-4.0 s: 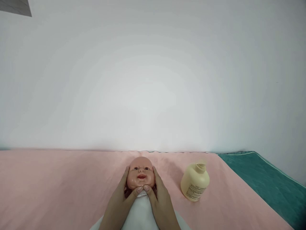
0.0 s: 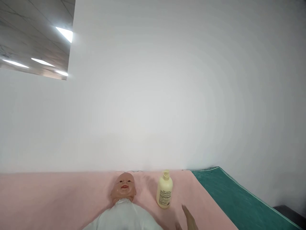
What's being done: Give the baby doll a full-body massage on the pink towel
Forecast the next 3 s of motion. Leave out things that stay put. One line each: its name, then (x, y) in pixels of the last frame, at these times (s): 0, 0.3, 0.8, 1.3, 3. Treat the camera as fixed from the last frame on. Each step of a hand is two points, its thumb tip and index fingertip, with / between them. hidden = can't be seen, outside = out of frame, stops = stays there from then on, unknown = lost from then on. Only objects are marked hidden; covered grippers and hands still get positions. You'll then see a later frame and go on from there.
right hand: (135, 175)/(137, 171) (160, 177)/(160, 166) (159, 175)/(163, 165) (164, 183)/(165, 166) outside

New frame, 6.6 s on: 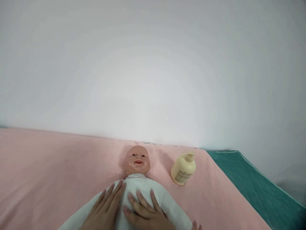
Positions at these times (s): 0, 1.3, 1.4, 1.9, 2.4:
left hand: (111, 207)/(125, 189) (131, 221)/(143, 202) (126, 214)/(135, 194) (104, 216)/(117, 194) (107, 220)/(118, 194)
right hand: (134, 226)/(125, 209) (157, 228)/(149, 189) (156, 224)/(148, 189) unknown

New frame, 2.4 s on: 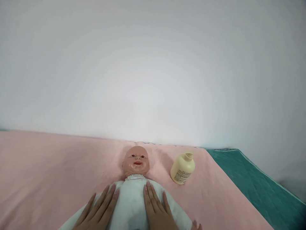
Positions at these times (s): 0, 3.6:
baby doll in white onesie: (134, 195) (133, 211)
left hand: (107, 221)/(118, 195) (69, 219)/(74, 202)
right hand: (142, 213)/(142, 187) (190, 202)/(189, 184)

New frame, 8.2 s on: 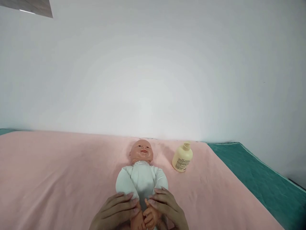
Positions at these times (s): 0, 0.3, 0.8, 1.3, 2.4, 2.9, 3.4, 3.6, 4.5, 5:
right hand: (153, 217)/(150, 200) (155, 213)/(145, 206) (185, 184)/(184, 175) (196, 179)/(191, 173) (155, 215)/(149, 204) (195, 178)/(192, 176) (195, 179)/(191, 172) (175, 191)/(175, 178) (153, 213)/(147, 204) (197, 180)/(191, 177)

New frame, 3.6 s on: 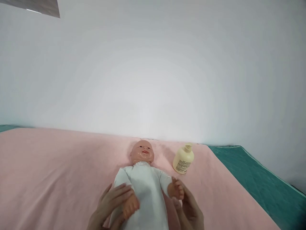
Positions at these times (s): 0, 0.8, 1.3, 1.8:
left hand: (125, 207)/(128, 192) (133, 215)/(139, 206) unknown
right hand: (176, 193)/(176, 179) (153, 215)/(148, 205) (198, 183)/(192, 179) (196, 181)/(192, 174)

